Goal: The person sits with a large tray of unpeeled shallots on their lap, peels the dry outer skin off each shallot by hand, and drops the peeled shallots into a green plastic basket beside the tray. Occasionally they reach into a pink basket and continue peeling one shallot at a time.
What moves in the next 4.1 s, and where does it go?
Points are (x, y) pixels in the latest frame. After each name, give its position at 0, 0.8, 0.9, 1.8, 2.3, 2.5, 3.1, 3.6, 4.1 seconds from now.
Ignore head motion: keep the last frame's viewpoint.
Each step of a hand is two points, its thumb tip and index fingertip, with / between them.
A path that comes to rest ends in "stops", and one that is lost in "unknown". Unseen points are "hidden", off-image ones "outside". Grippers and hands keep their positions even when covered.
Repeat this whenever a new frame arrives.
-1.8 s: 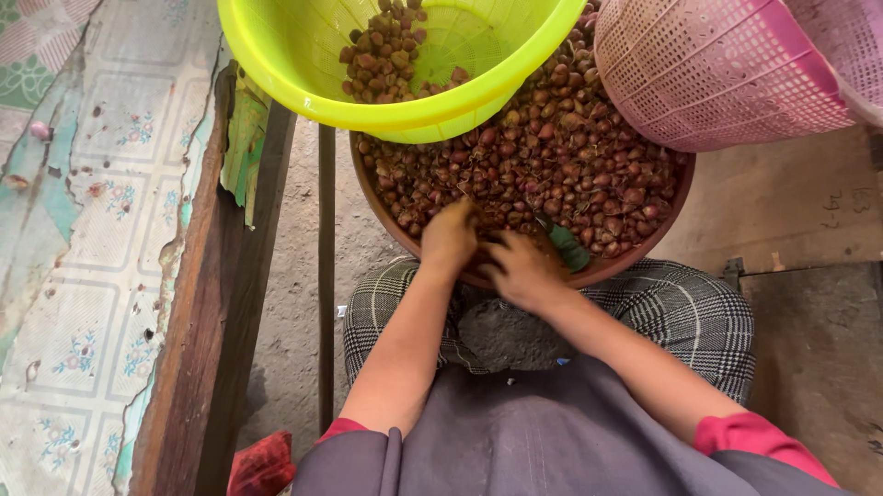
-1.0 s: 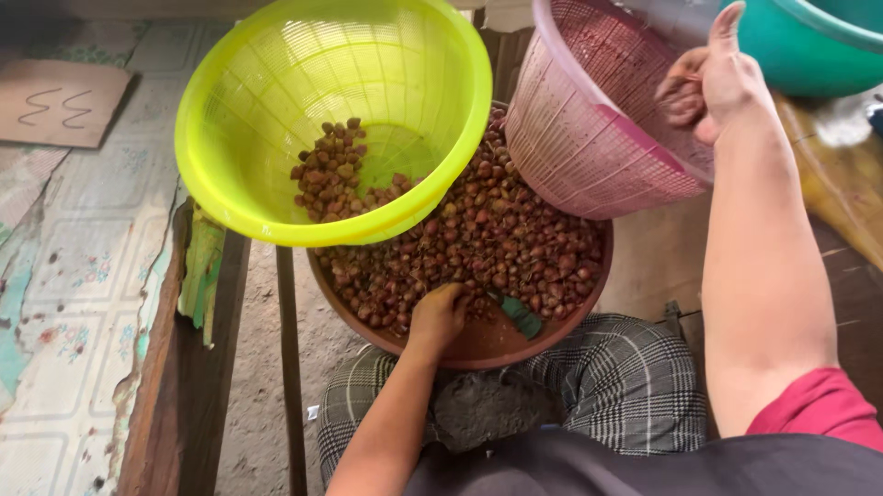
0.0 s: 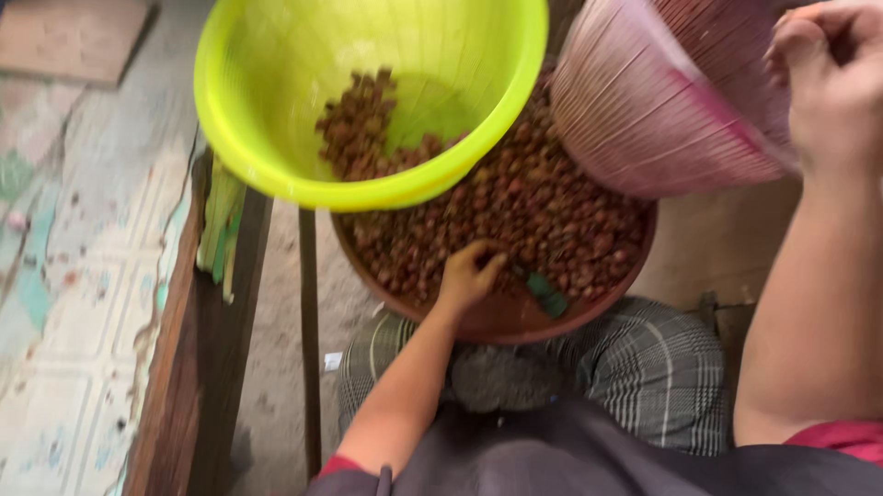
small knife with green handle: (544, 291) (534, 268) (533, 266) (534, 294) (537, 275) (539, 268) (511, 270) (543, 249) (519, 268)
small red shallot: hidden (490, 251) (492, 255) (502, 254) (511, 256) (505, 266) hidden hidden hidden
left hand: (504, 256)/(504, 248) (497, 255)/(498, 254) (499, 260)/(496, 256) (499, 255)/(505, 258) (505, 264)/(508, 268) (502, 263)/(513, 263) (472, 260)/(474, 253) (488, 259)/(482, 254) (478, 264)/(475, 257)
right hand: (765, 58)/(757, 63) (534, 285)/(540, 264) (536, 264)/(534, 248) (524, 265)/(511, 251) (518, 262)/(519, 239) (512, 272)/(529, 221) (501, 282)/(503, 253) (530, 255)/(535, 217) (507, 274)/(509, 243)

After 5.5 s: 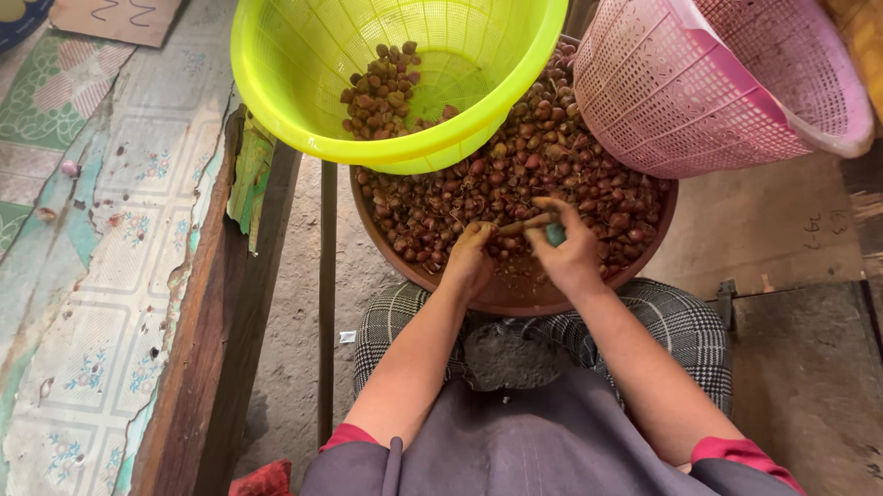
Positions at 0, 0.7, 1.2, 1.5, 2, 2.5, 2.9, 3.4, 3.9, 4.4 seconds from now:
small knife with green handle: (553, 233) (560, 217) (553, 224) (544, 235) (539, 237) hidden hidden hidden hidden (534, 264)
small red shallot: (493, 229) (519, 197) hidden hidden hidden hidden hidden hidden hidden hidden
left hand: (486, 224)/(495, 224) (520, 203)/(517, 195) (516, 207)/(521, 182) (481, 250)/(484, 244) (504, 243)/(504, 231) (499, 237)/(496, 229) (500, 241)/(497, 227) (500, 241)/(495, 228) (506, 241)/(502, 233) (505, 239)/(503, 230)
right hand: (529, 237)/(538, 206) (538, 217)/(544, 191) (533, 225)/(542, 204) (525, 235)/(538, 216) (518, 236)/(520, 233) (518, 247)/(510, 229) (522, 248)/(513, 228) (522, 246)/(512, 226) (523, 241)/(514, 226) (528, 239)/(514, 226)

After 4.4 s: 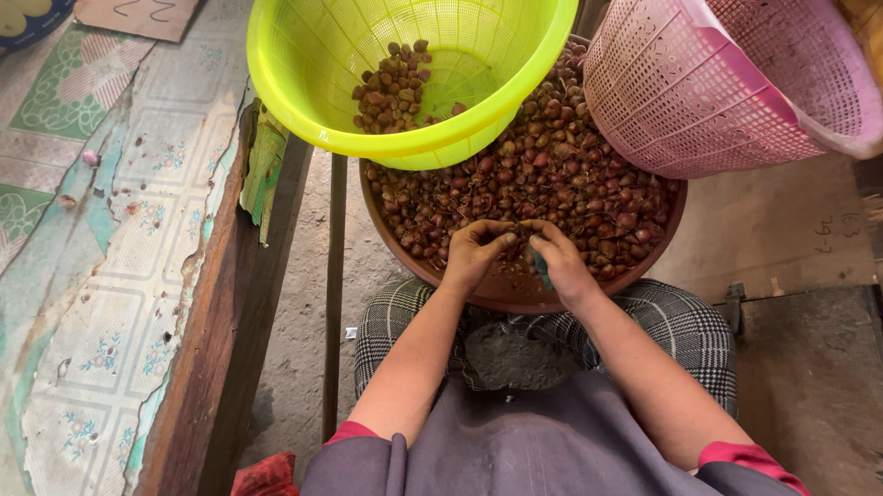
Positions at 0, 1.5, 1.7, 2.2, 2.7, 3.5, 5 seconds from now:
small knife with green handle: (539, 263) (534, 254) (546, 252) (553, 234) (554, 234) (556, 234) (563, 229)
left hand: (511, 238)/(510, 229) (519, 239)/(512, 233) (518, 236)/(518, 224) (523, 244)/(516, 226) (492, 226)/(494, 224) (516, 231)/(522, 224) (526, 243)/(524, 234)
right hand: (534, 238)/(520, 225) (533, 224)/(537, 214) (548, 227)/(538, 222) (536, 234)/(546, 218) (568, 208)/(578, 193) (535, 241)/(543, 206) (545, 228)/(543, 220)

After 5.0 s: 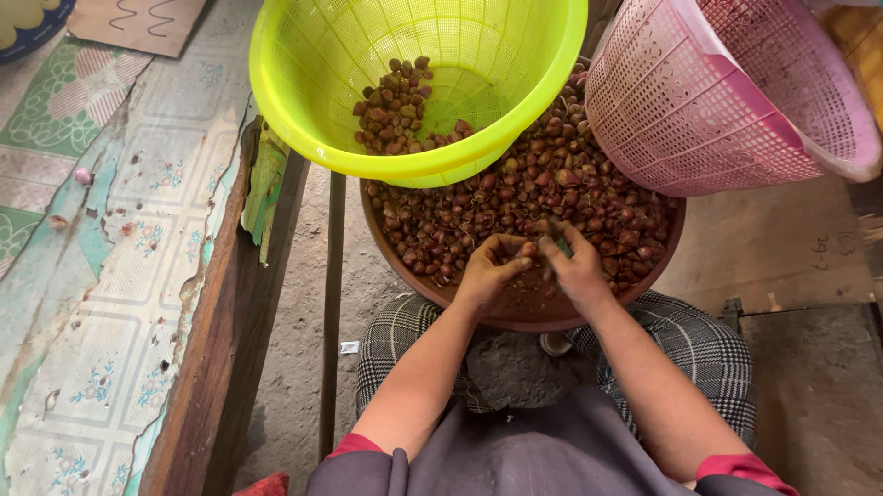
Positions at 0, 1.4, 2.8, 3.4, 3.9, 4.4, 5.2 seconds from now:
small knife with green handle: (561, 244) (562, 239) (554, 268) hidden hidden (558, 242) (560, 246)
left hand: (524, 257)/(522, 248) (531, 255)/(532, 249) (514, 240)/(507, 222) (512, 244)/(512, 230) (510, 239)/(510, 232) (516, 249)/(518, 234) (511, 245)/(511, 231)
right hand: (543, 243)/(541, 234) (540, 228)/(544, 229) (549, 239)/(536, 228) (536, 252)/(532, 228) (539, 246)/(529, 231) (539, 241)/(538, 247) (532, 248)/(546, 206)

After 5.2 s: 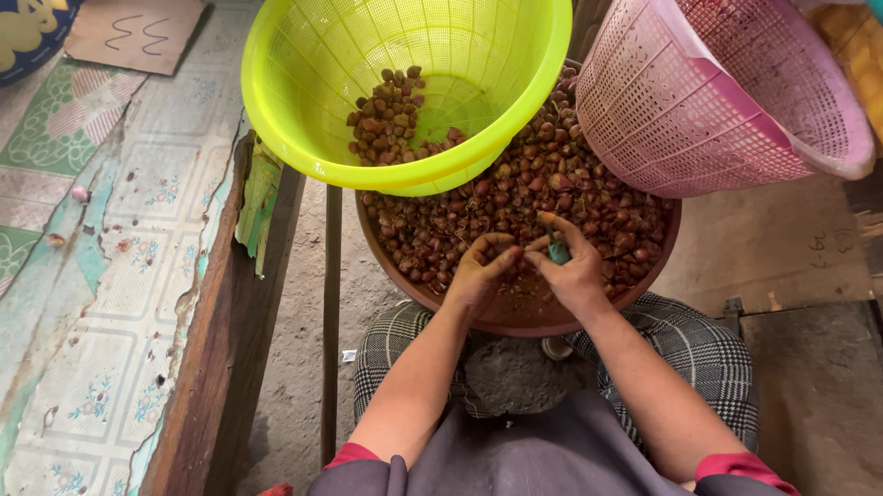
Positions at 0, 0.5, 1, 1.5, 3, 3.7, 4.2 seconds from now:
small knife with green handle: (557, 251) (548, 264) (550, 255) (545, 254) (551, 243) (542, 234) (525, 257)
left hand: (509, 250)/(509, 237) (469, 236)/(477, 242) (515, 264)/(514, 257) (514, 258)/(514, 256) (513, 258)/(519, 253) (518, 220)/(524, 211) (501, 265)/(502, 259)
right hand: (529, 253)/(542, 211) (541, 279)/(541, 256) (525, 256)/(528, 233) (523, 260)/(518, 248) (529, 244)/(530, 243) (521, 244)/(520, 230) (522, 261)/(530, 240)

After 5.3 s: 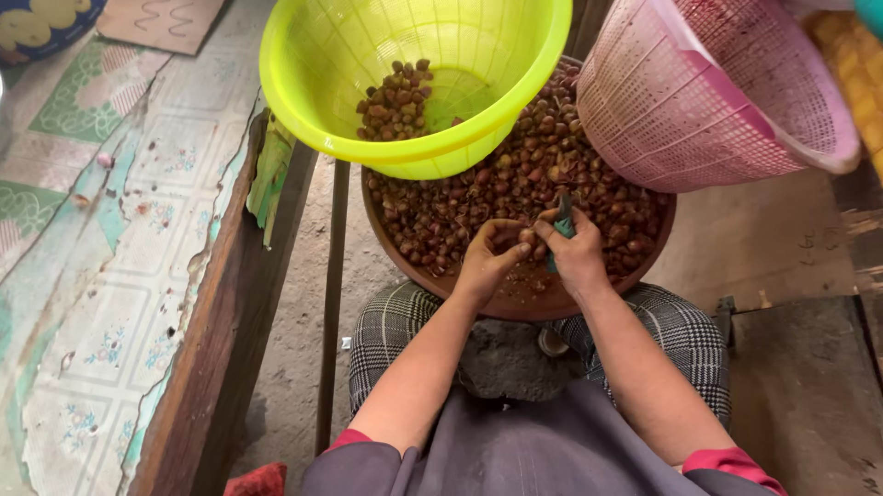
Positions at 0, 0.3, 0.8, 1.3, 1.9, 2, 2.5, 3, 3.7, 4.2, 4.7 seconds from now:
small knife with green handle: (563, 223) (550, 259) (545, 242) (540, 225) (552, 205) (551, 203) (543, 228) (537, 248) (557, 234) (557, 237) (551, 248)
small red shallot: (527, 237) (520, 232) (514, 232) (510, 226) (511, 216) (517, 214) (519, 218) hidden hidden hidden hidden
left hand: (523, 247)/(517, 228) (513, 243)/(510, 225) (505, 234)/(502, 229) (502, 223)/(502, 217) (512, 203)/(511, 214) (508, 204)/(508, 210) (520, 228)/(515, 205) (478, 227)/(479, 224) (513, 245)/(515, 238) (514, 247)/(516, 245) (524, 251)/(523, 248)
right hand: (540, 223)/(543, 218) (546, 232)/(533, 218) (527, 241)/(523, 228) (519, 233)/(534, 184) (529, 211)/(530, 183) (527, 203)/(529, 179) (542, 223)/(529, 205) (528, 255)/(537, 231) (536, 240)/(541, 232) (540, 241)/(545, 230) (536, 249)/(537, 230)

